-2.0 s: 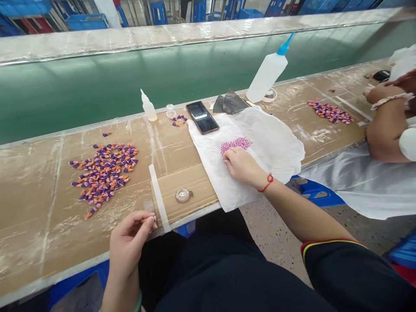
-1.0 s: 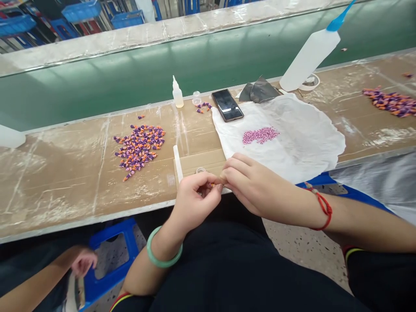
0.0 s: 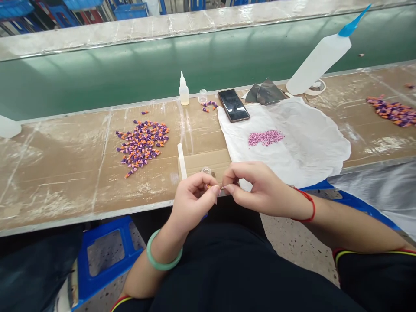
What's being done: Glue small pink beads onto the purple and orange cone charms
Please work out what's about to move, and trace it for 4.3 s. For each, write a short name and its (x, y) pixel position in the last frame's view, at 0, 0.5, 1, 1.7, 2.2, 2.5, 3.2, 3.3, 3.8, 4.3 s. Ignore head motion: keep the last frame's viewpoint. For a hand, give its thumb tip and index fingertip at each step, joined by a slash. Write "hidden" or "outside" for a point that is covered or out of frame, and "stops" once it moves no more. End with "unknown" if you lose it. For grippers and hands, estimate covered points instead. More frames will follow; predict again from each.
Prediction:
purple and orange cone charm: (220, 188) hidden hidden (194, 189) (197, 192) (198, 193) (199, 195) (199, 195) (189, 188) (171, 187)
small pink bead: (223, 187) hidden hidden (199, 188) (200, 194) hidden hidden hidden hidden hidden
left hand: (221, 188)/(216, 194) (195, 191)/(192, 192) (195, 189)/(192, 191) (190, 192)/(190, 192) (195, 196)/(194, 194) (197, 198)/(195, 196) (197, 198)/(194, 198) (197, 197)/(194, 197) (192, 189)/(188, 191) (130, 177)/(130, 175)
right hand: (230, 187)/(234, 194) (213, 170)/(219, 169) (210, 169)/(216, 171) (198, 192)/(205, 193) (201, 193)/(206, 199) (201, 194)/(207, 202) (200, 194)/(208, 204) (201, 193)/(209, 204) (219, 173)/(215, 176) (246, 153)/(242, 154)

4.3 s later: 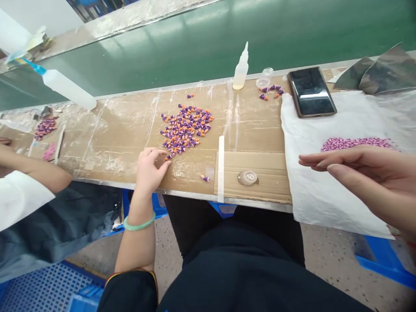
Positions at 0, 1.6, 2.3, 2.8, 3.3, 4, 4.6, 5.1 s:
purple and orange cone charm: (168, 158) (270, 208) (270, 213) (268, 212) (252, 203) (210, 182) (206, 179) (218, 185)
left hand: (168, 160)/(167, 157) (272, 201)/(273, 204) (279, 210)/(278, 192) (282, 209)/(270, 203) (256, 194)/(249, 202) (216, 174)/(208, 181) (209, 181)/(198, 176) (224, 191)/(213, 183)
right hand: (324, 166)/(313, 165) (314, 168)/(317, 174) (279, 193)/(272, 201) (274, 201)/(271, 204) (257, 191)/(253, 194) (330, 157)/(339, 155) (342, 164)/(351, 162) (340, 158)/(336, 160)

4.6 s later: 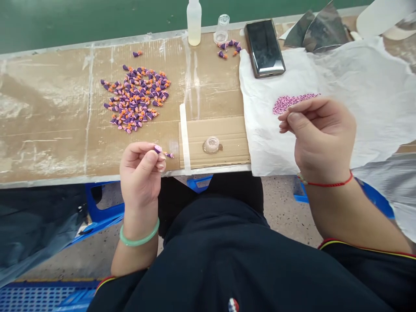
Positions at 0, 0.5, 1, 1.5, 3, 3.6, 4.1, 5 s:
purple and orange cone charm: (158, 151) (174, 156) (175, 160) (176, 160) hidden (238, 170) (218, 170) (197, 164)
left hand: (159, 151)/(150, 150) (180, 160)/(169, 156) (178, 163)/(172, 159) (178, 163)/(173, 160) (243, 167)/(243, 175) (242, 164)/(235, 172) (220, 164)/(217, 171) (200, 166)/(197, 164)
right hand: (285, 117)/(292, 113) (285, 117)/(282, 119) (278, 117)/(275, 119) (278, 119)/(272, 122) (251, 160)/(247, 174) (244, 162)/(248, 170) (234, 151)/(240, 158) (213, 143)/(221, 145)

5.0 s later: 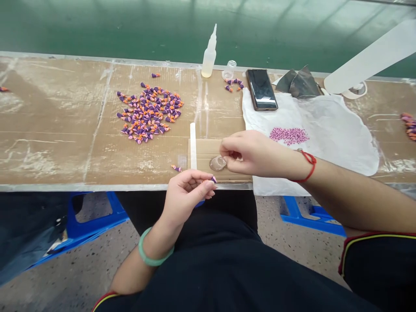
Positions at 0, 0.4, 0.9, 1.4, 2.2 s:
purple and orange cone charm: (213, 179) (218, 180) (221, 181) (221, 182) (173, 168)
left hand: (217, 182)/(213, 180) (220, 185)/(216, 178) (223, 186)/(218, 180) (223, 187)/(218, 182) (170, 170)/(172, 170)
right hand: (225, 161)/(232, 163) (225, 179)/(233, 183) (226, 181)/(231, 189) (229, 183)/(234, 192) (259, 155)/(253, 157)

